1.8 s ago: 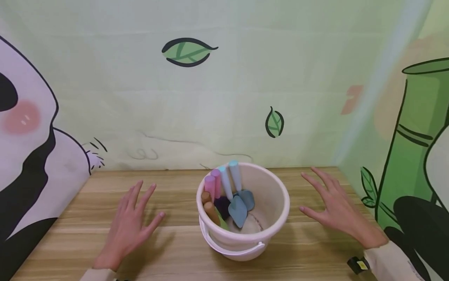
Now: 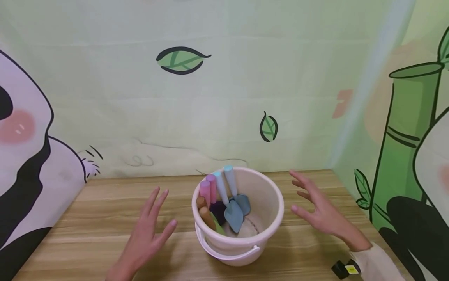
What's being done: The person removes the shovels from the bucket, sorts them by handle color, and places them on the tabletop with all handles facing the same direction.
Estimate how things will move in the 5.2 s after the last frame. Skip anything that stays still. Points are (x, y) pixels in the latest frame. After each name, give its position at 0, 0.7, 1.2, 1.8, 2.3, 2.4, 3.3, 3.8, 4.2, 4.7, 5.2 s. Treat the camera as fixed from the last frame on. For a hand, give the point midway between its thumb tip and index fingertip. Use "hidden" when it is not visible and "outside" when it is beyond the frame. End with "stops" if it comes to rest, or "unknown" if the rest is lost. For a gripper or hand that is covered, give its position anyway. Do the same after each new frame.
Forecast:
white plastic bucket: (237, 216) (237, 216) (237, 216) (237, 216) (237, 216) (237, 217) (238, 216) (238, 216) (237, 216) (231, 214) (225, 212)
left hand: (175, 201) (182, 201) (188, 199) (199, 198) (200, 199) (200, 199) (200, 199) (200, 199) (200, 198) (195, 194) (189, 193)
right hand: (282, 186) (277, 186) (271, 186) (265, 186) (265, 186) (265, 186) (265, 187) (265, 187) (264, 187) (260, 185) (253, 182)

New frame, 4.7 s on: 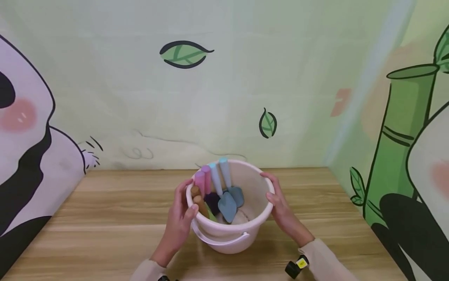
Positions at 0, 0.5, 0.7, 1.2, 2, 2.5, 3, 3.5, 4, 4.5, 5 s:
white plastic bucket: (229, 207) (224, 205) (219, 204) (208, 203) (180, 201) (164, 200) (148, 200) (138, 202) stops
left hand: (195, 187) (189, 186) (185, 185) (174, 185) (146, 185) (130, 185) (114, 186) (103, 188) stops
right hand: (258, 179) (252, 176) (248, 175) (237, 173) (211, 169) (196, 168) (183, 168) (173, 167) (170, 168) (169, 167) (162, 155)

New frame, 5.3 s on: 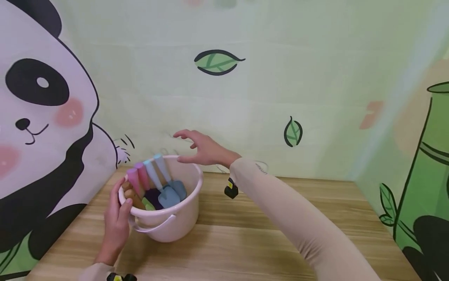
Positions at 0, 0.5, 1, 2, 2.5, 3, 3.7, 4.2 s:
light blue shovel: (169, 180) (169, 180) (169, 180) (167, 180) (168, 175) (172, 164) (182, 145) (208, 130)
right hand: (177, 148) (165, 150) (158, 158) (160, 160) (165, 154) (170, 143) (183, 121) (208, 107)

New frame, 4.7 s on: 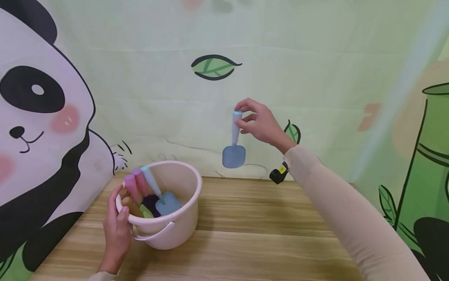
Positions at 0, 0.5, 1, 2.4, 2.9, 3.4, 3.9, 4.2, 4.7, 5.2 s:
light blue shovel: (235, 141) (266, 151) (303, 167) (331, 199) (332, 202) (330, 209) (331, 215) stops
right hand: (232, 119) (262, 126) (296, 140) (316, 167) (317, 171) (314, 178) (312, 185) (309, 188) stops

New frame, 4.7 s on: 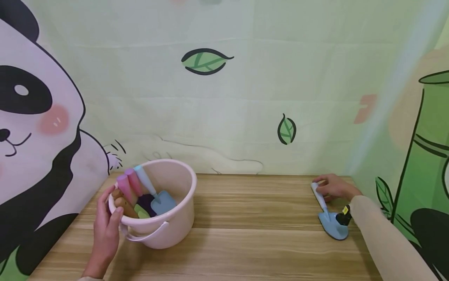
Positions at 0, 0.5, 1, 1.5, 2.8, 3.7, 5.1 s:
right hand: (305, 183) (305, 184) (305, 182) (303, 175) (283, 160) (256, 148) (212, 142)

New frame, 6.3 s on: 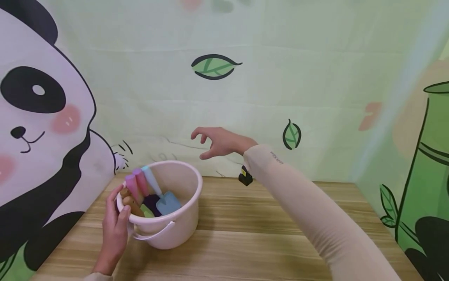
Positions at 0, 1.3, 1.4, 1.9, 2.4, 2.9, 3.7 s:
right hand: (196, 148) (156, 159) (154, 160) (144, 166) (138, 174) (142, 176) (148, 172)

